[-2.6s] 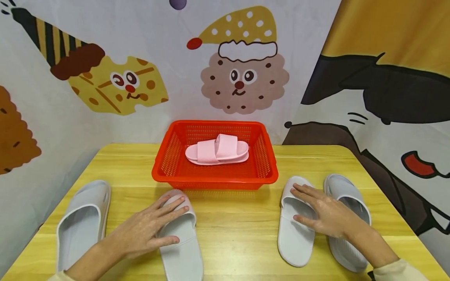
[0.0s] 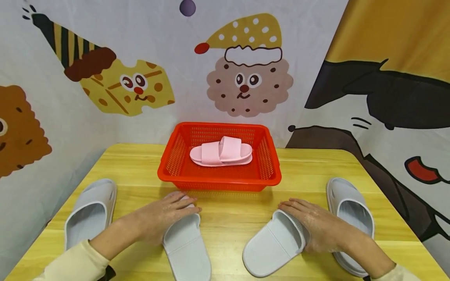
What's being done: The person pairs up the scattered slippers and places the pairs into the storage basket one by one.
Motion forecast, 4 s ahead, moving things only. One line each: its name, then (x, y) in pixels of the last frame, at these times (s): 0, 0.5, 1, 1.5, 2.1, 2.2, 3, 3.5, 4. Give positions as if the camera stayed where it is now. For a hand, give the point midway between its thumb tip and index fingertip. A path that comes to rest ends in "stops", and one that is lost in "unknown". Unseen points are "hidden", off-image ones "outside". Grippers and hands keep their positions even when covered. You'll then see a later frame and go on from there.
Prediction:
white ribbed slide slipper: (186, 239) (185, 239) (187, 239) (193, 238) (201, 237) (202, 237) (206, 237) (207, 235) (208, 229)
white ribbed slide slipper: (281, 240) (279, 240) (270, 234) (265, 230) (256, 227) (255, 227) (249, 223) (246, 223) (244, 224)
left hand: (181, 226) (181, 227) (182, 229) (187, 229) (192, 230) (194, 229) (200, 230) (203, 225) (207, 224)
right hand: (292, 231) (292, 230) (284, 228) (278, 226) (271, 225) (269, 224) (263, 221) (259, 222) (256, 223)

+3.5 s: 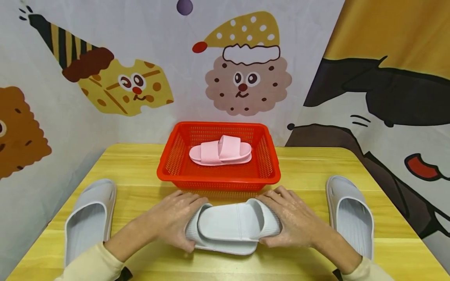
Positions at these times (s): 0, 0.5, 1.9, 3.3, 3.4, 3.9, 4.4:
white ribbed slide slipper: (207, 234) (207, 229) (211, 223) stops
left hand: (202, 224) (207, 223) (214, 220) stops
right hand: (258, 221) (256, 222) (245, 222) (250, 223) (249, 223) (246, 224) (243, 224)

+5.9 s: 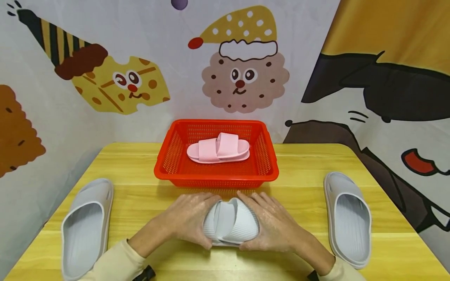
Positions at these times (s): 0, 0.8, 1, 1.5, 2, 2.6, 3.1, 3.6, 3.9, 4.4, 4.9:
right hand: (239, 221) (236, 218) (237, 220) (237, 222) (237, 216) (237, 192) (247, 174) (258, 167) (262, 166) unknown

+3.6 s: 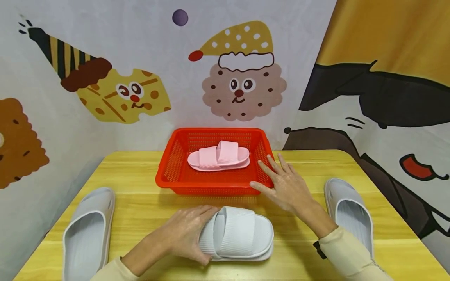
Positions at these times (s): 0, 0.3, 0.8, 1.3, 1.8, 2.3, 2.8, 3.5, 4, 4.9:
white ribbed slide slipper: (212, 237) (211, 235) (209, 232) (208, 228) (208, 223) (204, 214) (203, 206) (204, 184) (207, 168) (214, 161)
white ribbed slide slipper: (236, 233) (234, 231) (231, 229) (231, 225) (231, 221) (227, 212) (226, 204) (226, 181) (227, 162) (231, 157)
left hand: (217, 234) (214, 233) (212, 231) (212, 228) (210, 221) (205, 211) (203, 204) (205, 184) (209, 165) (215, 161)

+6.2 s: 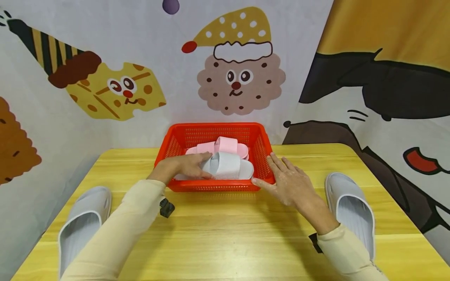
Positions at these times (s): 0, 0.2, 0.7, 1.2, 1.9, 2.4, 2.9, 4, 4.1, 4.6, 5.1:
white ribbed slide slipper: (209, 169) (208, 169) (209, 170) (199, 170) stops
gray closed-toe slipper: (83, 226) (83, 226) (83, 226) (83, 226) (83, 226) (83, 226) (83, 226) (83, 226) (83, 226) (83, 226) (75, 236)
gray closed-toe slipper: (351, 217) (351, 217) (351, 217) (351, 217) (351, 217) (351, 217) (351, 217) (351, 217) (351, 217) (351, 217) (341, 227)
left hand: (215, 166) (215, 166) (215, 166) (211, 164) (222, 176) (213, 195) (193, 202) (125, 188) (120, 189) (105, 193) (98, 198)

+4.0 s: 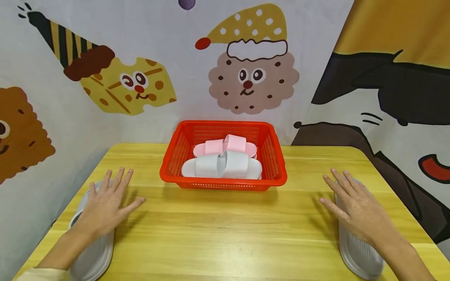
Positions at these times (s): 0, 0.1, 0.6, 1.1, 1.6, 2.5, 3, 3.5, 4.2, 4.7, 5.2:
gray closed-toe slipper: (92, 229) (92, 229) (92, 229) (94, 231) (99, 229) (119, 224) (121, 222) (124, 223) (127, 223) (134, 218) (137, 218)
gray closed-toe slipper: (359, 229) (359, 229) (359, 229) (360, 228) (356, 228) (338, 223) (336, 221) (334, 221) (335, 221) (334, 216) (330, 217)
left hand: (138, 184) (133, 185) (117, 189) (111, 193) (113, 195) (118, 197) (118, 197) unknown
right hand: (326, 190) (331, 190) (347, 191) (353, 192) (349, 195) (345, 197) (345, 198) (343, 198) (340, 220) (337, 217) (336, 217)

